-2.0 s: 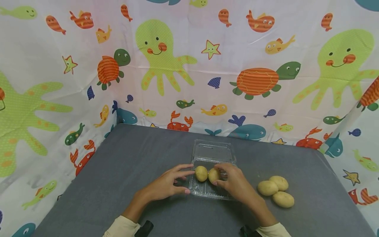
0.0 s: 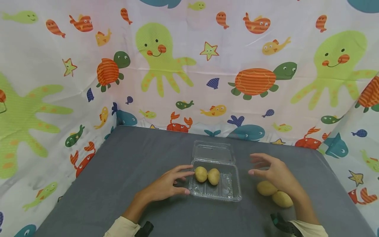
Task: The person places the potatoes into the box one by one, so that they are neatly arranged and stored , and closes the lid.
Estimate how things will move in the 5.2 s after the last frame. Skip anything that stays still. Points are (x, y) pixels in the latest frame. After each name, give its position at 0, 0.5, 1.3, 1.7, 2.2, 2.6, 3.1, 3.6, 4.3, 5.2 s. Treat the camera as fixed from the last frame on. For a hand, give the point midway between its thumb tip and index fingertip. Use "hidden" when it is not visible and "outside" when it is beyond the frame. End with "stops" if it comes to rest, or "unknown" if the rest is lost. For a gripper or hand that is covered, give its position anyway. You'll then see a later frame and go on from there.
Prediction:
right hand: (249, 162) (265, 165) (280, 170) (280, 172) (278, 171) (279, 174) (277, 176) stops

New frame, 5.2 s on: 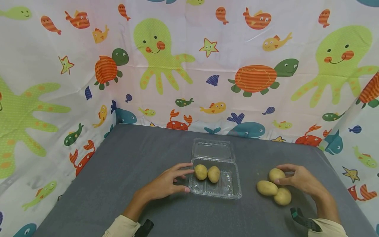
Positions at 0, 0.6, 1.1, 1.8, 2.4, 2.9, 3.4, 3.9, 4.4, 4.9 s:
plump yellow potato: (277, 176) (276, 171) (276, 167) (273, 162) (268, 159) (262, 157) (256, 157) (249, 158) (246, 159) (240, 161)
right hand: (275, 172) (274, 169) (273, 165) (270, 159) (266, 156) (261, 155) (256, 155) (249, 157) (245, 158) (240, 159)

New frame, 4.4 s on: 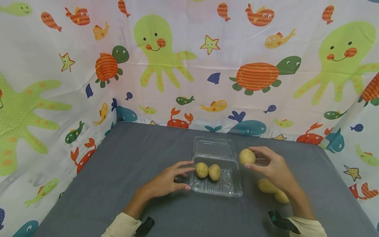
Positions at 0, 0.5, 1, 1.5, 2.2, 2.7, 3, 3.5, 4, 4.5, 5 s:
plump yellow potato: (247, 157) (241, 160) (236, 164) (232, 167) (228, 172) (228, 173) stops
right hand: (246, 156) (241, 157) (236, 161) (232, 165) (227, 170) (227, 172) (227, 173) (226, 173) (227, 173) (228, 170) (233, 166)

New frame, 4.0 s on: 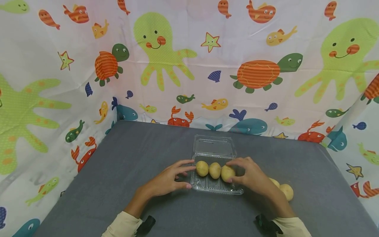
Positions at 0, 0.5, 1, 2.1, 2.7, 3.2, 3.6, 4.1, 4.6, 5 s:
elongated yellow potato: (274, 183) (274, 183) (274, 183) (274, 183) (274, 183) (274, 183) (274, 183) (274, 183) (266, 188) (266, 188)
right hand: (227, 171) (229, 169) (234, 165) (243, 165) (250, 169) (254, 173) (258, 175) (261, 178) (262, 182) (263, 183)

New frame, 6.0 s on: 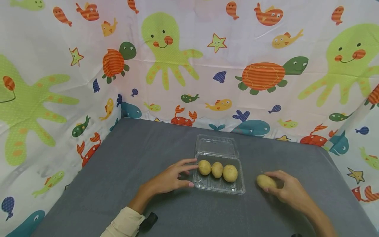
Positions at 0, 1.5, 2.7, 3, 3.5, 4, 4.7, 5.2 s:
elongated yellow potato: (266, 183) (256, 172) (243, 169) (239, 171) (234, 172) (228, 173) (219, 176) (215, 178)
right hand: (262, 180) (253, 170) (241, 167) (238, 169) (233, 169) (226, 171) (219, 174) (214, 176)

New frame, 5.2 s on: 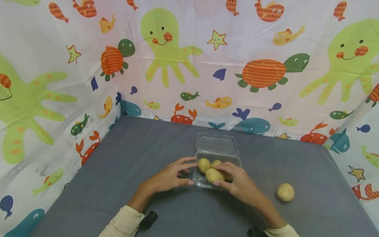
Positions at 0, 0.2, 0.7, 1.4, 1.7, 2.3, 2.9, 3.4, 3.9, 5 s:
elongated yellow potato: (215, 176) (213, 177) (209, 177) (206, 177) stops
right hand: (214, 175) (212, 175) (208, 175) (205, 175) (205, 175) (206, 176) (207, 177) (209, 176) (218, 175) (240, 173)

